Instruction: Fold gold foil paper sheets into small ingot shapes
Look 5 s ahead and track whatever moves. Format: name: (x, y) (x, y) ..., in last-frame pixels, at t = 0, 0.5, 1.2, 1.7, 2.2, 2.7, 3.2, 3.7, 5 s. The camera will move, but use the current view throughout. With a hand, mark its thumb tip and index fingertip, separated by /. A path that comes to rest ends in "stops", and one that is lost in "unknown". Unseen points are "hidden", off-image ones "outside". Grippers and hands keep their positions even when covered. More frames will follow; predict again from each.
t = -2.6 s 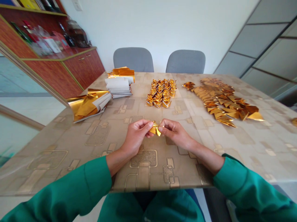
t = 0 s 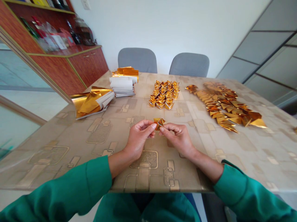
small gold foil ingot: (159, 123) (164, 132) (165, 136) (165, 131) (161, 131) (159, 134) (160, 134) (160, 133) (159, 122)
left hand: (158, 125)/(155, 125) (163, 131)/(161, 133) (162, 135)/(161, 136) (162, 132)/(159, 133) (160, 130)/(159, 125) (162, 132)/(156, 129) (161, 132)/(157, 130) (158, 130)/(157, 129) (157, 127)/(156, 123)
right hand: (160, 128)/(160, 136) (166, 124)/(167, 134) (169, 131)/(170, 137) (168, 128)/(176, 135) (165, 127)/(172, 133) (163, 130)/(169, 137) (163, 130)/(169, 136) (164, 130)/(169, 134) (159, 129)/(163, 123)

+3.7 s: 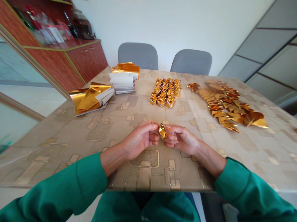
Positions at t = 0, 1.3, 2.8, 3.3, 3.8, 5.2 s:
small gold foil ingot: (162, 131) (161, 121) (161, 120) (171, 109) (182, 100) hidden
left hand: (160, 129)/(159, 128) (159, 126)/(158, 121) (156, 125)/(156, 122) (153, 124)/(156, 115) (130, 116)/(131, 108) (93, 103)/(91, 92)
right hand: (166, 129)/(170, 133) (161, 128)/(165, 122) (166, 126)/(163, 123) (176, 115)/(176, 113) (186, 102)/(184, 100) (176, 118)/(175, 117)

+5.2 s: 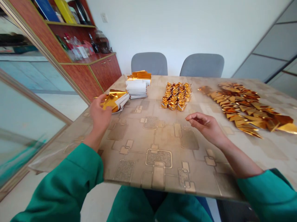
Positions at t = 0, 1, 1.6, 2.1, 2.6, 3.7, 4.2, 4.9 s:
gold foil sheet with white back: (110, 101) hidden (172, 123) (168, 136) (170, 133) (171, 134) stops
right hand: (189, 120)/(187, 120) (183, 126)/(181, 127) (175, 141)/(180, 115) (181, 141)/(173, 136) (184, 143)/(178, 143) (181, 129)/(184, 133) (181, 129)/(184, 133) (178, 143)/(176, 142)

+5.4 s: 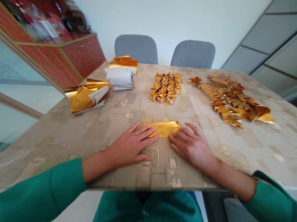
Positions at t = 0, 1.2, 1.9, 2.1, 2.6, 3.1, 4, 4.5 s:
left hand: (151, 160)/(158, 137) (152, 136)/(151, 137) (151, 136)/(152, 135) (148, 133)/(148, 134) (149, 131)/(146, 132) (149, 131)/(145, 131) (150, 144)/(156, 138) (144, 142)/(150, 138)
right hand: (171, 141)/(169, 138) (162, 135)/(164, 133) (159, 135)/(160, 138) (159, 136)/(162, 139) (159, 132)/(163, 138) (159, 133)/(163, 137) (160, 134)/(162, 135) (162, 135)/(162, 134)

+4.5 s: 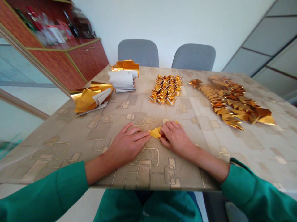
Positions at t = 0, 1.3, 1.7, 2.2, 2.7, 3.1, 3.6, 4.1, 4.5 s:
left hand: (144, 142)/(150, 138) (139, 146)/(149, 134) (155, 148)/(160, 140) (150, 138)/(155, 134) (151, 130)/(152, 130) (154, 130)/(156, 130) (156, 140)/(160, 131) (156, 140)/(158, 133) (150, 145)/(156, 142)
right hand: (162, 136)/(162, 135) (161, 136)/(159, 132) (164, 138)/(162, 134) (175, 139)/(169, 135) (175, 134)/(171, 135) (160, 148)/(156, 148) (161, 143)/(159, 144) (158, 139)/(163, 140) (158, 138)/(163, 140)

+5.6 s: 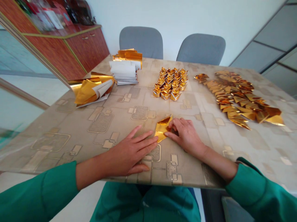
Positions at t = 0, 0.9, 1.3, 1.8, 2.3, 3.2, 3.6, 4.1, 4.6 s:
gold foil sheet with white back: (162, 129) (162, 128) (165, 127) (161, 127) (160, 122) (160, 133) (161, 132) (160, 131) (163, 130)
left hand: (149, 168)/(160, 146) (145, 168)/(156, 148) (161, 140)/(161, 141) (156, 133)/(157, 125) (152, 124)/(154, 122) (152, 143)/(160, 141) (154, 143)/(157, 142) (152, 143)/(156, 141) (151, 146)/(160, 137)
right hand: (166, 132)/(170, 130) (165, 135)/(169, 132) (171, 118)/(168, 115) (167, 123)/(167, 122) (173, 122)/(167, 122) (170, 137)/(167, 138) (164, 129)/(163, 129) stops

